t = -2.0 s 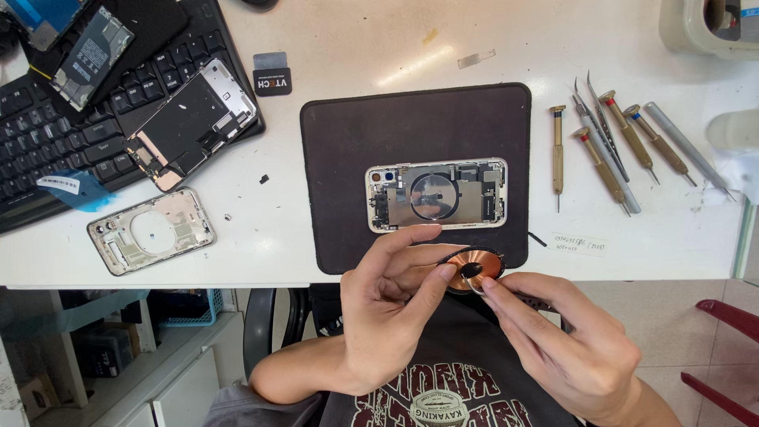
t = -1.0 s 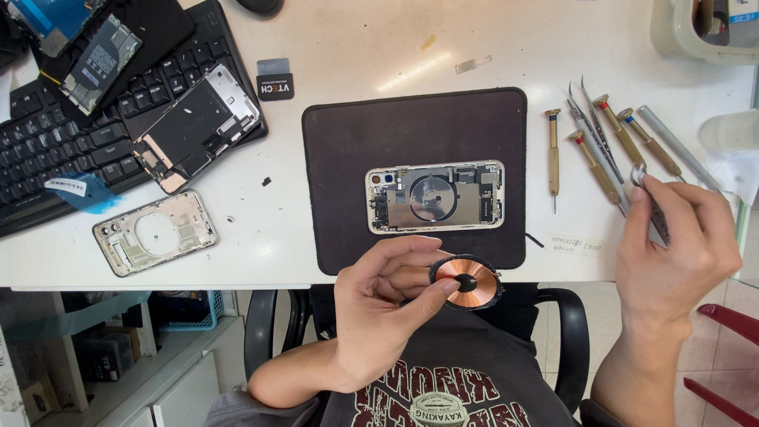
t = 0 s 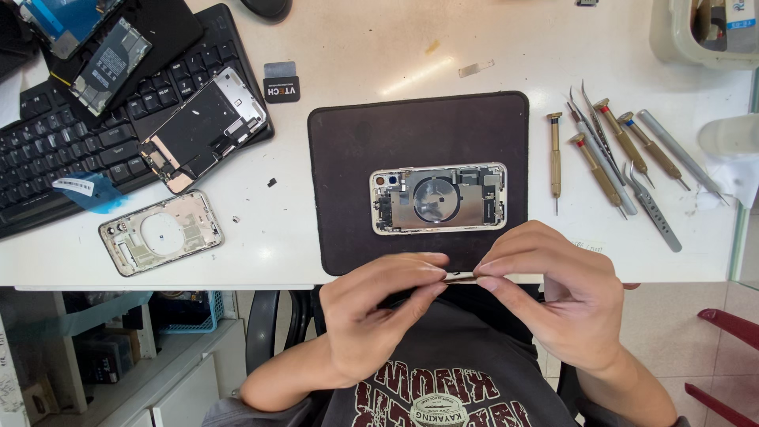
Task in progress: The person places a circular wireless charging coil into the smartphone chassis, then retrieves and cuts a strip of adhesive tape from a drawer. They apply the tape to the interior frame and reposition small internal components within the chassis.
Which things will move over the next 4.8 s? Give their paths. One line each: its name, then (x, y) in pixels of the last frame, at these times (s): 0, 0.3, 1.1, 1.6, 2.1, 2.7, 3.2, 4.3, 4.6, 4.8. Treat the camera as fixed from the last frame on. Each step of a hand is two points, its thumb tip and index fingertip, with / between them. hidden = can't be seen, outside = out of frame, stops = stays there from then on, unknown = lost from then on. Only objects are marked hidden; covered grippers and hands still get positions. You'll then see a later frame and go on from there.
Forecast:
round wireless charging coil: (460, 279) (449, 259) (433, 193) (430, 193) (427, 200) (431, 203) (433, 204) (427, 205) stops
left hand: (437, 286)/(434, 267) (422, 293)/(429, 275) (405, 215)/(413, 204) (410, 225)/(429, 201) (410, 235)/(428, 209) (408, 235)/(429, 211) (393, 247)/(417, 218) (412, 248)/(415, 222) (404, 250)/(414, 224) (405, 249)/(414, 222)
right hand: (484, 281)/(489, 260) (475, 305)/(473, 254) (487, 197)/(482, 173) (476, 221)/(462, 197) (474, 227)/(460, 204) (478, 229)/(463, 202) (474, 226)/(460, 206) (444, 240)/(433, 207) stops

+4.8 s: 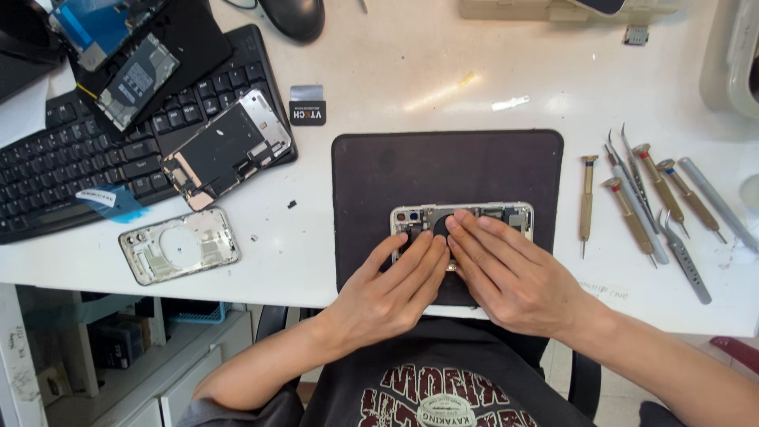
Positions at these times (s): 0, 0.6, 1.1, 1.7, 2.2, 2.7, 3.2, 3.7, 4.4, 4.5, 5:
round wireless charging coil: (451, 232) (455, 237) (457, 238) (454, 241) (462, 260) (466, 269) (469, 271) (473, 265) (468, 263) (471, 258) (464, 252)
open smartphone chassis with components: (461, 238) (461, 243) (462, 243) (458, 244) (455, 264) (458, 278) (464, 273) (470, 268) (470, 265) (474, 261) (466, 257)
left hand: (425, 277)/(436, 251) (419, 290)/(436, 254) (411, 293)/(442, 255) (414, 289)/(398, 209) (423, 300)/(412, 233) (430, 323)/(412, 233) (425, 302)/(397, 215) (417, 268)/(423, 241) (409, 266)/(409, 234) (400, 264)/(394, 230) (394, 291)/(388, 267)
right hand: (467, 264)/(457, 232) (469, 287)/(459, 247) (461, 298)/(459, 246) (451, 294)/(444, 252) (451, 271)/(454, 204) (422, 279)/(427, 251) (429, 271)/(430, 245) (453, 289)/(440, 222) (478, 308)/(484, 232) (480, 303)/(488, 228) (472, 300)/(465, 232)

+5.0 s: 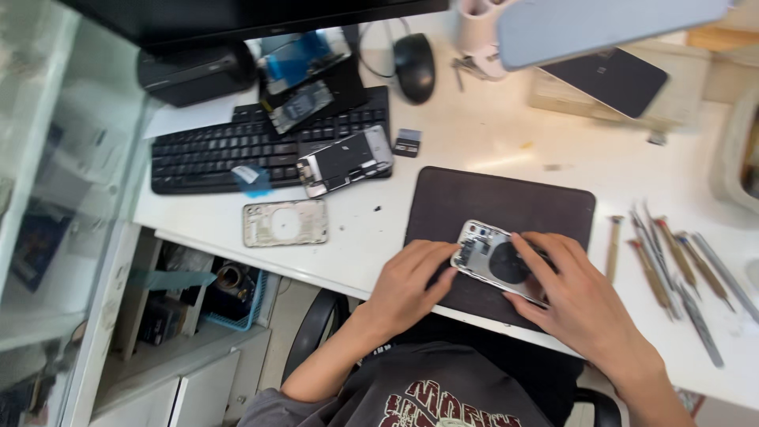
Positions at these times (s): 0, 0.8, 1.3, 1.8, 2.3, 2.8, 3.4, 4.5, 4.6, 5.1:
black phone back glass: (605, 77) (605, 77) (605, 77) (618, 64) (605, 54) (520, 139) (515, 167) (505, 181) stops
translucent hinged parts box: (617, 85) (617, 85) (617, 85) (617, 85) (617, 85) (617, 85) (617, 85) (640, 67) (640, 66) (633, 59)
left hand: (453, 270)/(454, 246) (464, 281)/(464, 257) outside/(545, 341) (496, 265)/(512, 241) (449, 232)/(459, 211) (462, 204)/(471, 180) (473, 176)/(481, 154) (593, 83)/(614, 43) (590, 58)/(604, 5) (579, 61)/outside
right hand: (511, 296)/(514, 235) (574, 287)/(602, 247) (576, 400)/(622, 274) (604, 118)/(660, 37) (611, 103)/(665, 32) (539, 185)/(554, 119) (537, 211)/(541, 147) (630, 115)/(664, 77) (631, 115)/(663, 76) (635, 115)/(672, 72)

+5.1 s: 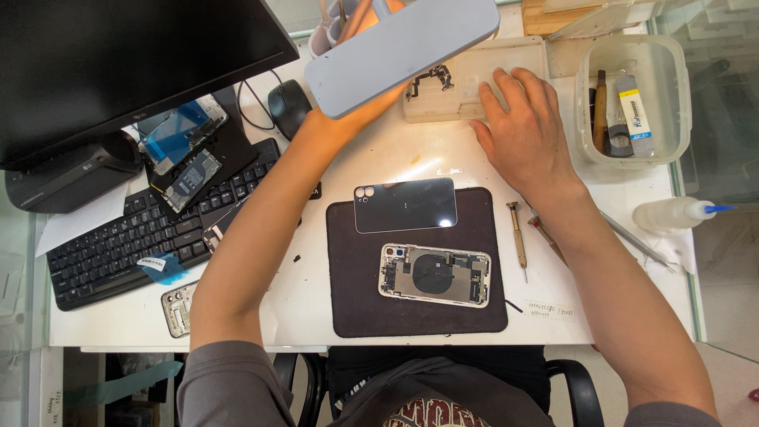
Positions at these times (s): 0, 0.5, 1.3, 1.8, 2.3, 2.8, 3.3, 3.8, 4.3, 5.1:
small black flex cable: (419, 82) (419, 82) (435, 70) (423, 141) (415, 155) stops
white desk drawer: hidden hidden hidden hidden hidden hidden hidden hidden (510, 410) outside
left hand: (419, 95)/(403, 25) (411, 101)/(398, 35) (408, 73)/(401, 62) (410, 160)/(404, 152) (438, 119)/(429, 83) (397, 233)/(396, 204) (369, 347)/(364, 331) (389, 354)/(392, 325) (390, 396)/(397, 374) outside
right hand: (475, 126)/(484, 88) (475, 127)/(486, 87) (475, 128)/(488, 88) (472, 132)/(486, 88) (475, 131)/(490, 88) (481, 135)/(495, 95) (481, 180)/(484, 134) (506, 425)/(493, 387) outside outside

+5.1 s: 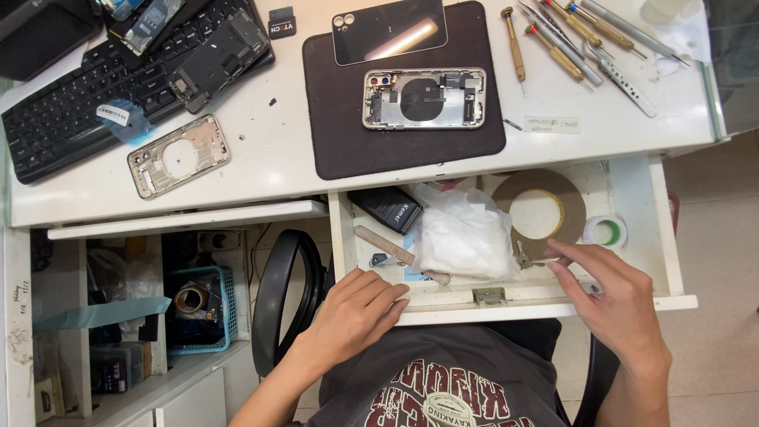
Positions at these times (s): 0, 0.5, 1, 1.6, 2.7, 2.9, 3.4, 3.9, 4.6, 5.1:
white desk drawer: (504, 237) (510, 242) (509, 255) (504, 269) stops
purple adhesive strip sheet: hidden hidden (491, 186) (494, 191) (371, 178) (353, 181) (401, 190) (453, 178) (486, 186) (489, 189)
blue-handled scissors: hidden hidden hidden hidden hidden hidden (484, 282) (496, 284) (563, 268) (555, 273)
left hand: (403, 304)/(403, 289) (401, 309)/(396, 302) (423, 360)/(416, 344) (453, 203)/(474, 173) (387, 225)/(389, 190) (369, 226)/(373, 196) (402, 232)/(409, 216) (448, 217)/(457, 217) (457, 203)/(448, 231) (463, 203)/(448, 236)
right hand: (553, 265)/(552, 240) (587, 255)/(590, 231) (587, 310)/(594, 274) (590, 315)/(595, 282) (518, 303)/(516, 278) (513, 320)/(512, 292) (492, 279)/(494, 275) (503, 313)/(505, 261) (581, 298)/(545, 253) (568, 297)/(535, 259)

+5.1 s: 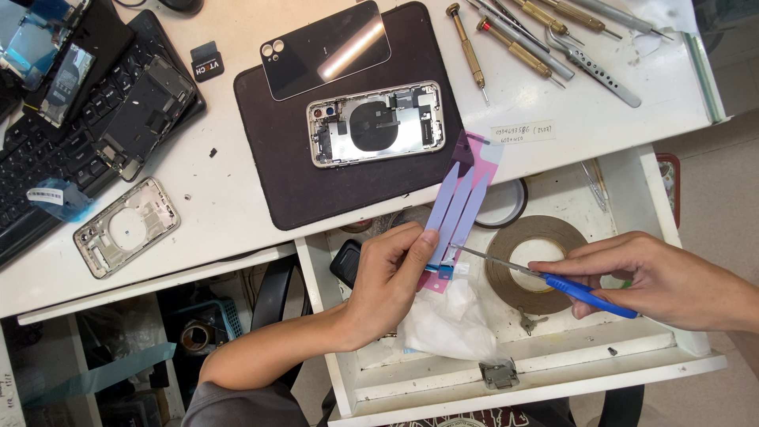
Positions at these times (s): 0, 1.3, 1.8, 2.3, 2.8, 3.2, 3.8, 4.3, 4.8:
purple adhesive strip sheet: (459, 211) (417, 183) (417, 188) (421, 191) (420, 192) (420, 192) (422, 193) (427, 193) (405, 182)
blue-handled scissors: (551, 280) (517, 316) (480, 309) (476, 301) (475, 297) (474, 295) (476, 298) stops
left hand: (433, 233)/(425, 268) (415, 219)/(415, 223) (421, 227)/(415, 226) (426, 230)/(422, 231) (424, 230)/(422, 230) (425, 229)/(423, 229) (427, 231)/(426, 231) (430, 231)/(432, 226) (414, 219)/(415, 219)
right hand: (569, 305)/(528, 266) (524, 360)/(510, 312) (483, 366)/(467, 295) (477, 353)/(465, 293) (476, 349)/(465, 292) (479, 338)/(466, 294) (481, 340)/(468, 297) (480, 340)/(469, 296) (487, 342)/(475, 303)

